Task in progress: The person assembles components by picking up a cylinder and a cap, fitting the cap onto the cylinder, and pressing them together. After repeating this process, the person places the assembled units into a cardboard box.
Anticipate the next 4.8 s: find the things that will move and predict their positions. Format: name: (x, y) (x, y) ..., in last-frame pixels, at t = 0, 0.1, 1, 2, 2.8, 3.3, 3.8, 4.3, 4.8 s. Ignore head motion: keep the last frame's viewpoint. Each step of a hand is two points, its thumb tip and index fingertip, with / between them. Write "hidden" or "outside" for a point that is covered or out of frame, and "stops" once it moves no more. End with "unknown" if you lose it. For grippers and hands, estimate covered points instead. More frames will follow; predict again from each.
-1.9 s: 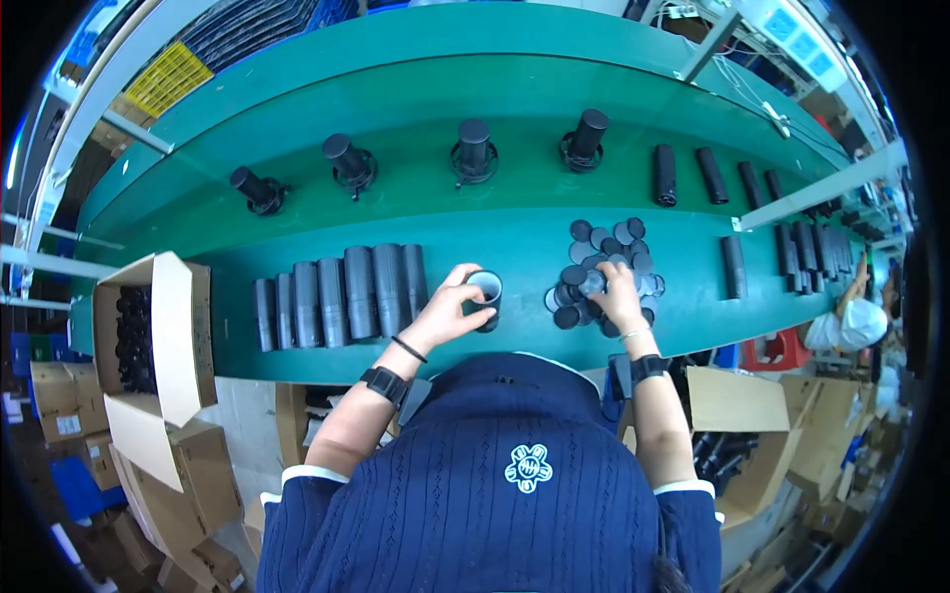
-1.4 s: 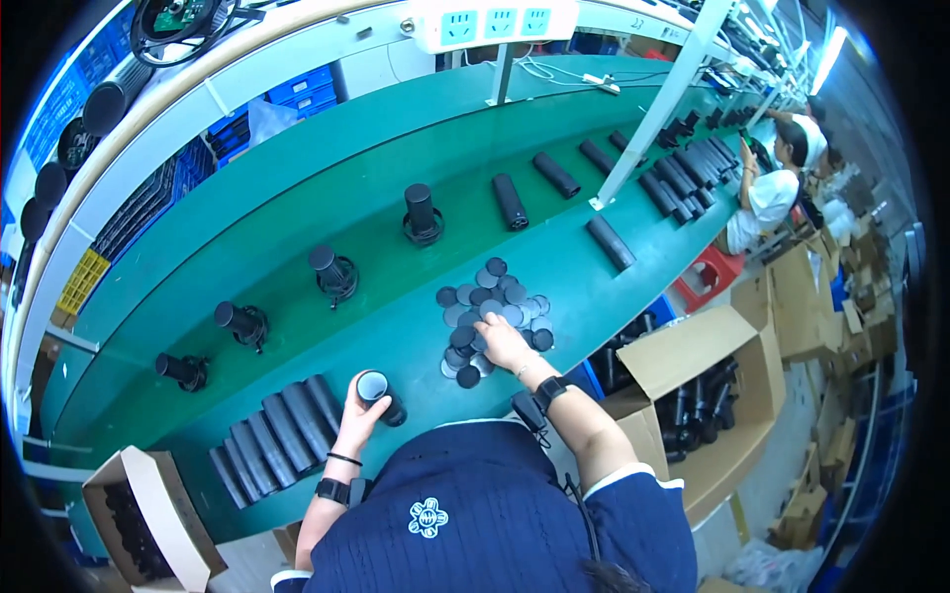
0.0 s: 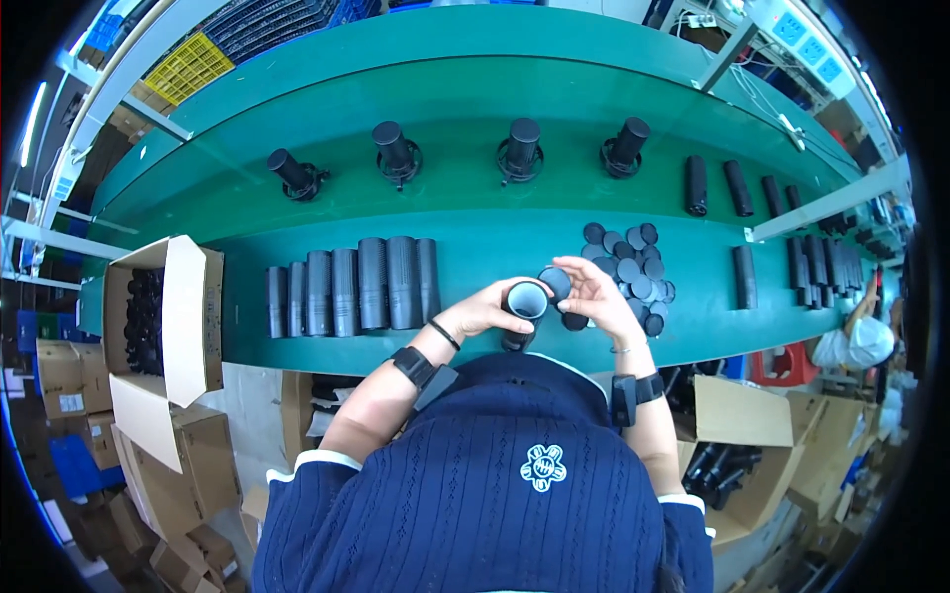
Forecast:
black plastic tube: (521, 316) (523, 316) (504, 300) (502, 296) (496, 303) (507, 296) (484, 296) stops
round black cap: (554, 283) (553, 282) (532, 297) (527, 292) (514, 308) (508, 290) (481, 290) stops
left hand: (535, 334)/(553, 296) (533, 332)/(550, 294) (539, 320)/(535, 277) (541, 306)/(534, 277) (525, 319)/(523, 265) (513, 308)/(514, 268) (494, 299)/(499, 268) stops
right hand: (561, 306)/(554, 261) (560, 305)/(555, 259) (541, 316)/(533, 277) (535, 311)/(529, 278) (521, 298)/(510, 287) (474, 461)/(447, 451) outside outside/(293, 576) (346, 576)/(321, 551)

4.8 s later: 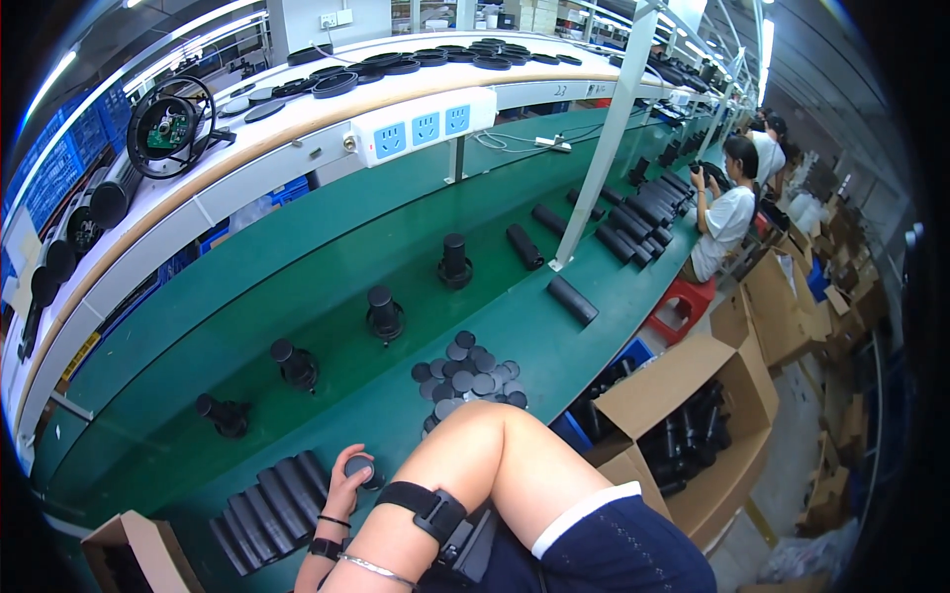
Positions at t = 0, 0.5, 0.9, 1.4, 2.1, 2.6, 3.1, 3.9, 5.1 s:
black plastic tube: (364, 473) (364, 472) (364, 470) (371, 473) (368, 467) (369, 469) (324, 460) (255, 440) (228, 422)
left hand: (369, 471)/(363, 450) (371, 470)/(364, 447) (374, 472)/(365, 448) (377, 466)/(367, 446) (375, 460)/(366, 441) (377, 461)/(367, 443) (365, 461)/(357, 443) (273, 460)/(261, 451) (296, 476)/(286, 470)
right hand: outside outside outside outside outside outside (316, 513)/(291, 517) (360, 467)/(345, 446) (422, 474)/(416, 466)

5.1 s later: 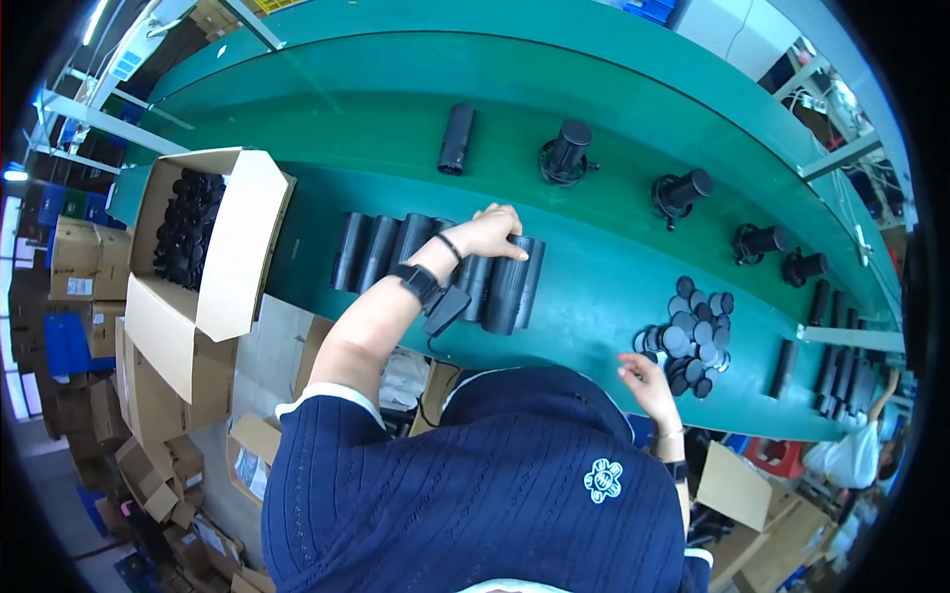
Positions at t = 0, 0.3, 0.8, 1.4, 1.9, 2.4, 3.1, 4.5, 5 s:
black plastic tube: (508, 286) (534, 306) (587, 300) (591, 298) (565, 283) (582, 310) (590, 321) (605, 332) (590, 334)
left hand: (523, 262)/(513, 245) (542, 304)/(543, 285) (488, 348)/(464, 304) (504, 262)/(475, 214) (589, 294)/(564, 256) (593, 322)/(589, 281) (603, 339)/(603, 297) (611, 357)/(621, 317) (619, 366)/(625, 322)
right hand: (622, 374)/(621, 361) (575, 363)/(579, 326) (577, 299)/(585, 277) (573, 315)/(596, 274) (588, 338)/(599, 291) (670, 351)/(673, 324) (658, 333)/(658, 326) (633, 357)/(639, 316) (620, 363)/(629, 324)

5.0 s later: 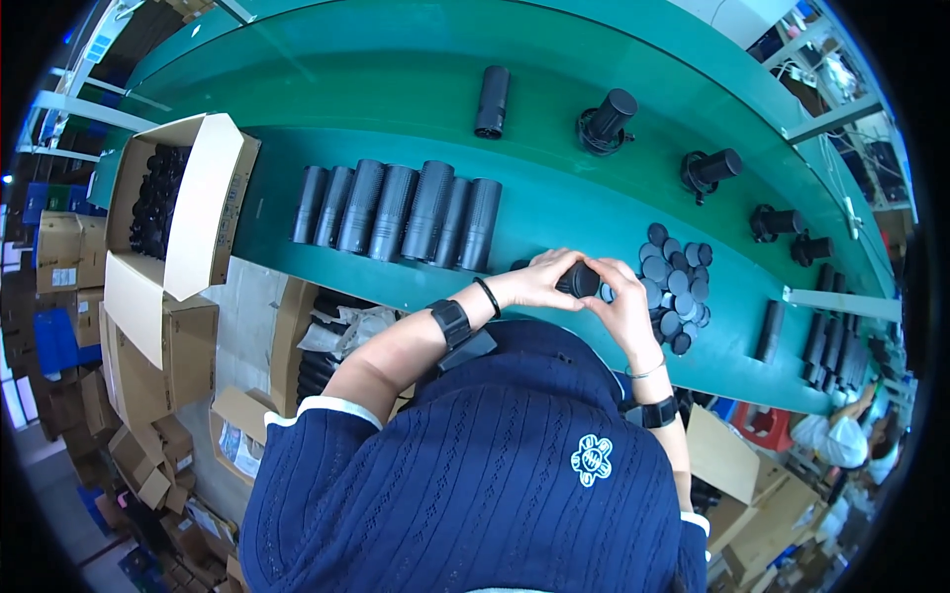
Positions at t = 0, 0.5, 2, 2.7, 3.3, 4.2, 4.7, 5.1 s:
black plastic tube: (549, 274) (546, 272) (541, 272) (546, 276) (512, 137) (463, 90) stops
round black cap: (586, 280) (579, 275) (564, 287) (557, 281) hidden hidden hidden hidden
black plastic tube: (427, 211) (427, 211) (427, 211) (427, 211) (417, 208) (400, 204) (499, 220) (564, 249)
left hand: (582, 309)/(588, 263) (587, 296)/(586, 265) (569, 305)/(578, 251) (567, 303)/(576, 245) (523, 144)/(496, 116) (456, 184)/(437, 171) (492, 211)/(475, 196) (569, 269)/(568, 227)
right hand: (582, 305)/(590, 262) (577, 303)/(588, 262) (572, 280)/(562, 262) (565, 275)/(555, 260) (620, 289)/(610, 282) (616, 327)/(610, 322) (585, 314)/(581, 299) (548, 273)/(563, 227)

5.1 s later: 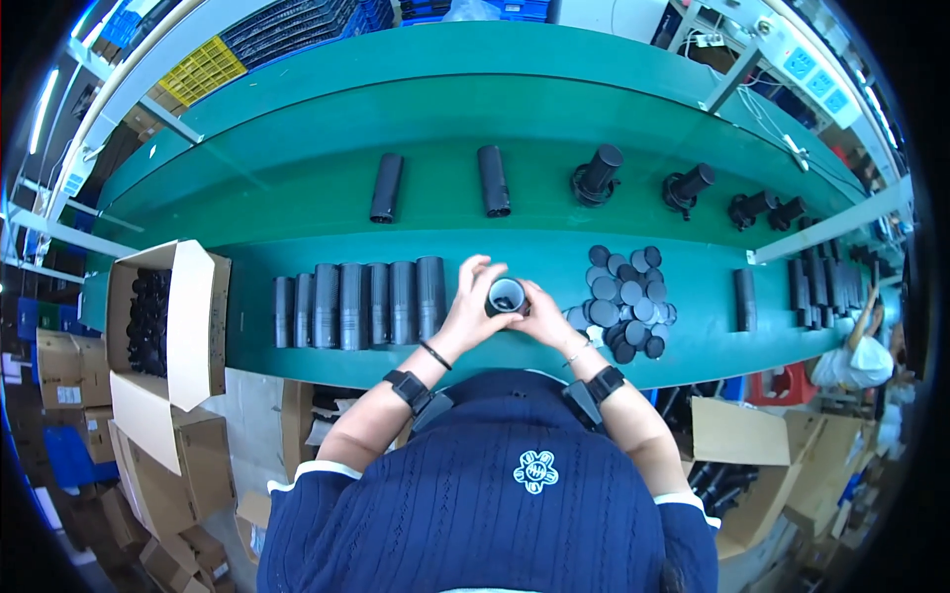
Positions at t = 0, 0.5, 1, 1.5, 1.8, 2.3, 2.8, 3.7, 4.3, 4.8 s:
black plastic tube: (505, 299) (489, 293) (497, 304) (512, 325) (509, 326) (514, 318) (501, 321) (494, 317) stops
round black cap: hidden hidden hidden (560, 310) (550, 305) (550, 307) (540, 316) (529, 317) stops
left hand: (519, 315)/(508, 278) (499, 294)/(492, 260) (518, 305)/(507, 271) (533, 341)/(544, 306) (530, 342)/(545, 308) (538, 340)/(536, 298) (543, 346)/(540, 300) (537, 328)/(534, 304) stops
right hand: (506, 323)/(509, 279) (589, 314)/(586, 303) (592, 340)/(598, 336) (566, 298)/(562, 294) (566, 302)/(551, 290) (549, 327)/(549, 288) (538, 339)/(540, 299) (526, 344)/(529, 302) stops

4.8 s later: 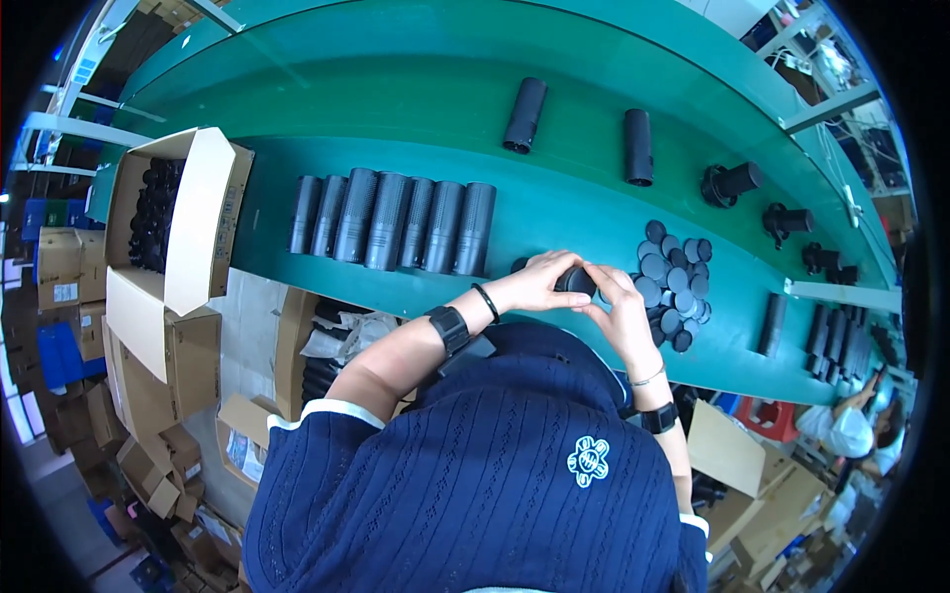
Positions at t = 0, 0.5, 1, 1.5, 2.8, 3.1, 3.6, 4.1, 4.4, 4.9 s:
black plastic tube: (549, 274) (549, 274) (547, 275) (547, 274) (547, 285) (551, 290) (550, 282) (548, 283) (562, 263) (568, 223)
round black cap: (580, 282) (577, 280) (575, 279) (573, 278) (550, 281) (552, 288) (552, 279) (564, 299) (570, 248) (595, 224)
left hand: (587, 303)/(585, 270) (585, 301)/(585, 270) (583, 299)/(582, 269) (581, 299)/(580, 269) (567, 307)/(574, 242) (564, 308)/(575, 246) (561, 301)/(569, 240) (565, 326)/(580, 255) (570, 292)/(574, 250) (571, 246)/(569, 202)
right hand: (582, 309)/(590, 266) (581, 309)/(587, 268) (578, 308)/(584, 268) (576, 306)/(580, 266) (560, 281)/(550, 265) (561, 282)/(551, 267) (564, 269)/(552, 259) (582, 289)/(564, 274) (638, 279)/(622, 260) (750, 344)/(775, 335)

